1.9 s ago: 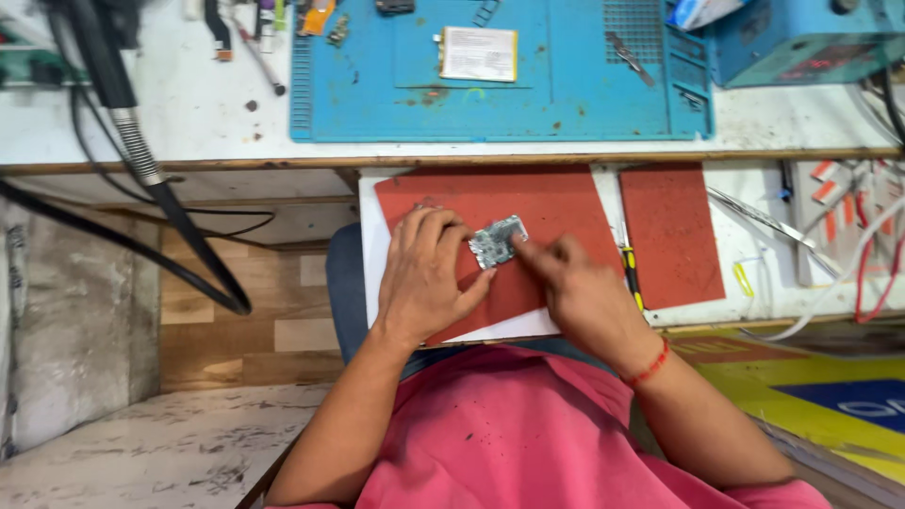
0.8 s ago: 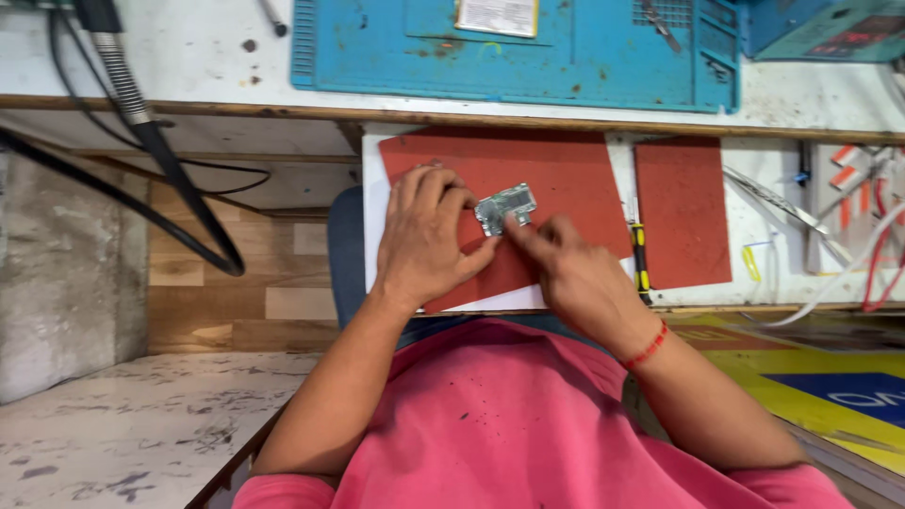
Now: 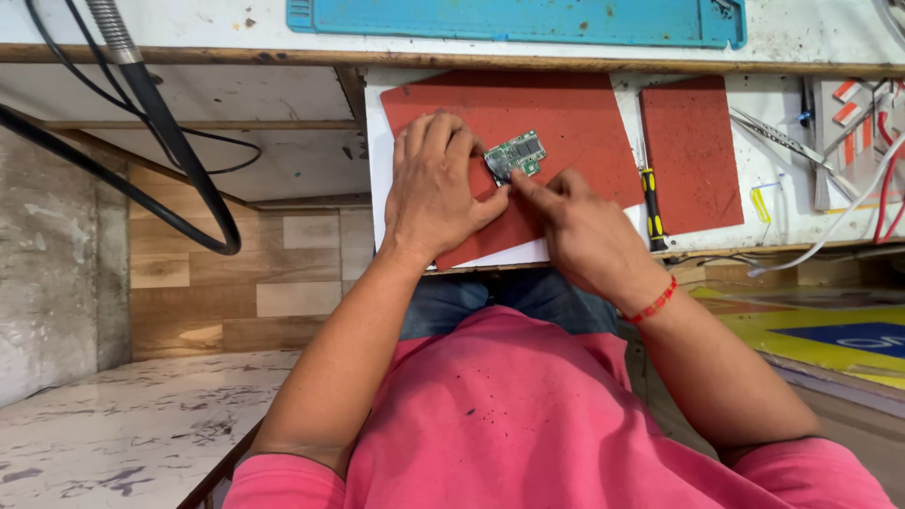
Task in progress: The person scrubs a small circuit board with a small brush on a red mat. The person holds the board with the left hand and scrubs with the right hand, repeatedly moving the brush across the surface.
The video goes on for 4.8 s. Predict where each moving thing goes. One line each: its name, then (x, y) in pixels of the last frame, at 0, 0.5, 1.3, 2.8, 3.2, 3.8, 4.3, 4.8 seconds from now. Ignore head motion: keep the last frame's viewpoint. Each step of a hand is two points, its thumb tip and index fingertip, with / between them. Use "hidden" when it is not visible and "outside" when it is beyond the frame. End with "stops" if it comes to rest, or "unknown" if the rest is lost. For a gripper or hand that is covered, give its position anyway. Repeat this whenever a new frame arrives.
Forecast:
small green circuit board: (515, 156) (503, 160) (497, 151) (486, 155) (492, 152) (488, 161) (477, 159) (477, 158)
small purple brush: (511, 173) (541, 152) (498, 135) (485, 171) (491, 148) (483, 184) (477, 179) (484, 175)
left hand: (502, 191)/(476, 152) (496, 192)/(476, 158) (489, 184)/(462, 140) (481, 193)/(448, 149) (484, 189)/(449, 144) (486, 195)/(451, 158) (478, 192)/(441, 164) (477, 196)/(449, 164)
right hand: (559, 201)/(525, 157) (564, 200)/(549, 156) (550, 160)/(503, 143) (546, 185)/(495, 161) (547, 180)/(498, 155) (551, 190)/(501, 165) (525, 191)/(489, 156) (532, 196)/(504, 162)

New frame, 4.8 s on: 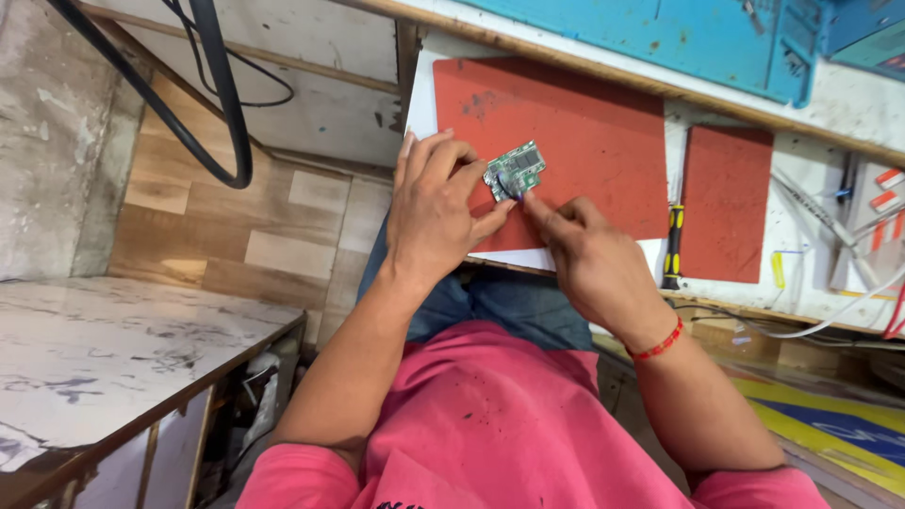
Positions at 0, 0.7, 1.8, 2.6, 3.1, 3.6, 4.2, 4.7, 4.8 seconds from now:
small purple brush: (518, 191) (519, 189) (539, 180) (514, 194) (515, 184) (512, 185) (535, 153) (510, 157) (516, 190)
right hand: (563, 224)/(542, 183) (571, 220)/(547, 174) (576, 235)/(545, 182) (571, 223)/(541, 175) (572, 221)/(535, 171) (566, 225)/(534, 173) (567, 220)/(541, 169) (554, 226)/(521, 175) (551, 229)/(516, 177)

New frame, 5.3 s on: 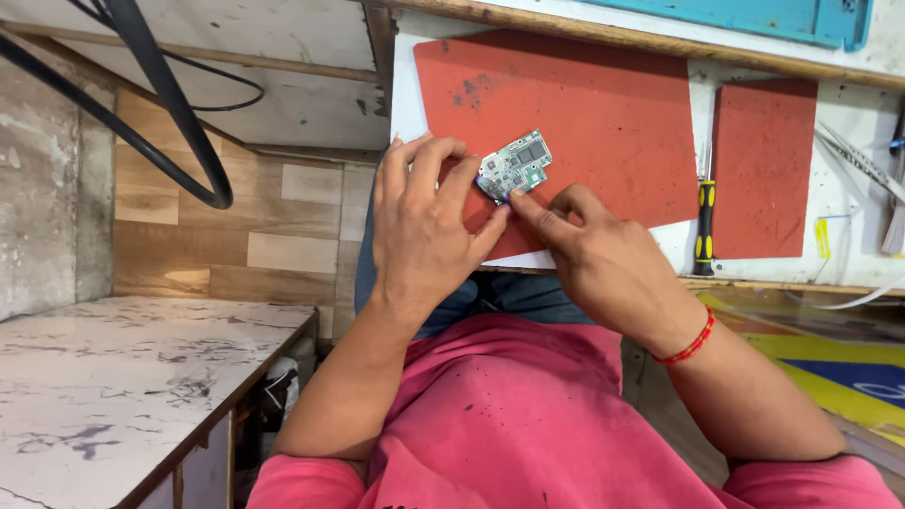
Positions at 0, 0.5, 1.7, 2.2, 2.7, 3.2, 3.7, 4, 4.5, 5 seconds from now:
small purple brush: (503, 195) (519, 167) (545, 162) (545, 202) (536, 180) (531, 179) (545, 142) (555, 127) (546, 152) (528, 158)
right hand: (564, 227)/(532, 181) (571, 221)/(529, 173) (599, 211)/(552, 174) (624, 212)/(569, 187) (599, 223)/(562, 176) (593, 221)/(551, 171) (585, 214)/(549, 162) (579, 200)/(541, 149) (591, 224)/(555, 165) (576, 221)/(539, 170)

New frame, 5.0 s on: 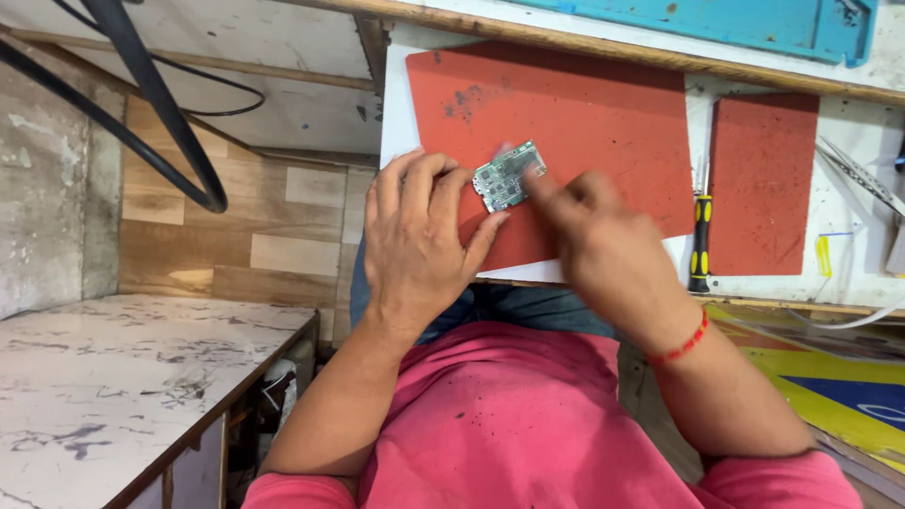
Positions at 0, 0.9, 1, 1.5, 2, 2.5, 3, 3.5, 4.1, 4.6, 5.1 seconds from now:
small green circuit board: (509, 175) (507, 185) (510, 171) (504, 164) (506, 161) (492, 163) (490, 165) (493, 164) (490, 158) (492, 160) (490, 168)
small purple brush: (522, 168) (518, 151) (525, 164) (518, 143) (541, 131) (495, 162) (491, 185) (496, 175) (507, 136) (512, 152) (502, 159)
left hand: (501, 218)/(467, 174) (498, 219)/(469, 179) (500, 216)/(470, 175) (498, 212)/(466, 172) (499, 204)/(469, 159) (495, 196)/(454, 154) (486, 200)/(444, 164) (488, 200)/(449, 160) (484, 199)/(447, 159) (486, 200)/(448, 165) (483, 207)/(447, 171)
right hand: (569, 231)/(532, 180) (558, 221)/(531, 170) (559, 226)/(530, 171) (555, 224)/(528, 171) (586, 196)/(557, 139) (567, 177)/(516, 140) (563, 194)/(512, 154) (566, 199)/(512, 158) (564, 192)/(517, 151) (568, 194)/(517, 157) (565, 199)/(514, 162)

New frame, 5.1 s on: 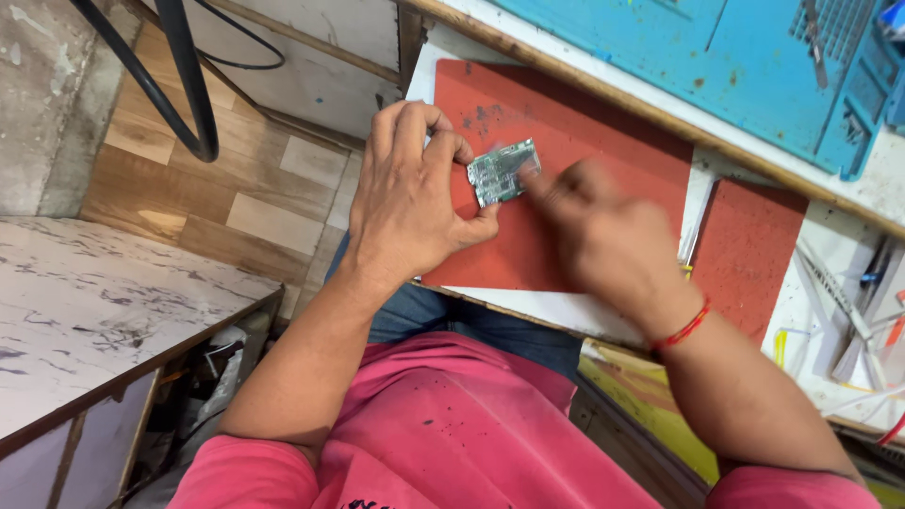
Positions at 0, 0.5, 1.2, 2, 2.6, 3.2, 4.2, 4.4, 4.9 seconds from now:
small purple brush: (518, 167) (487, 191) (512, 157) (492, 194) (538, 143) (499, 186) (488, 203) (490, 168) (489, 183)
right hand: (570, 222)/(528, 173) (558, 210)/(520, 166) (572, 223)/(525, 177) (565, 224)/(519, 172) (569, 222)/(528, 167) (559, 234)/(522, 180) (535, 231)/(496, 186) (543, 228)/(506, 178) (535, 227)/(496, 180)

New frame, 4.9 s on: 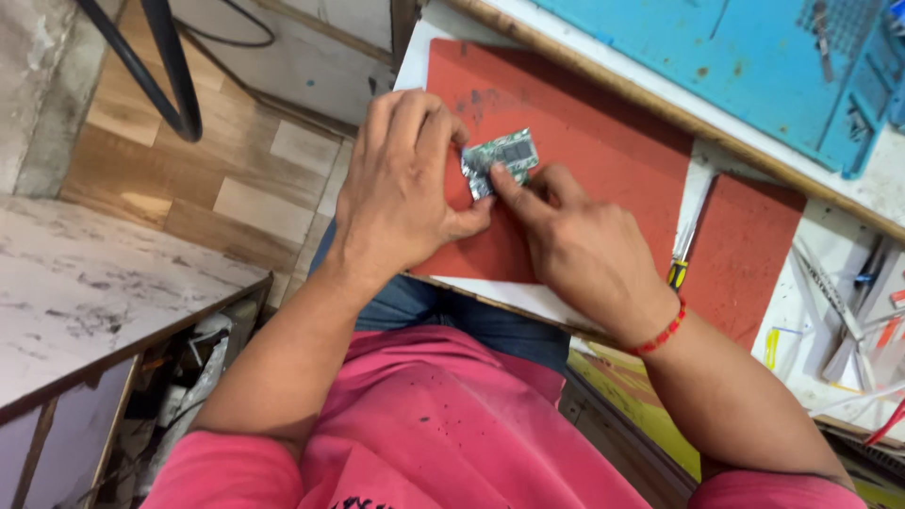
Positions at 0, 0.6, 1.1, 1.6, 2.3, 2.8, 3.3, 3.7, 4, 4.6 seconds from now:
small purple brush: (486, 167) (483, 165) (475, 176) (493, 184) (522, 166) (515, 172) (539, 148) (500, 187) (508, 169) (545, 131)
left hand: (482, 197)/(459, 130) (483, 194)/(458, 136) (483, 195)/(460, 142) (483, 194)/(457, 145) (483, 196)/(456, 149) (484, 194)/(457, 146) (485, 194)/(459, 147) (483, 200)/(460, 152) (486, 196)/(462, 150) (492, 205)/(473, 154)
right hand: (534, 214)/(494, 164) (543, 216)/(500, 168) (543, 210)/(503, 164) (572, 205)/(523, 164) (565, 218)/(532, 160) (570, 210)/(534, 169) (583, 201)/(544, 166) (568, 219)/(525, 168) (577, 213)/(532, 165) (584, 219)/(542, 157)

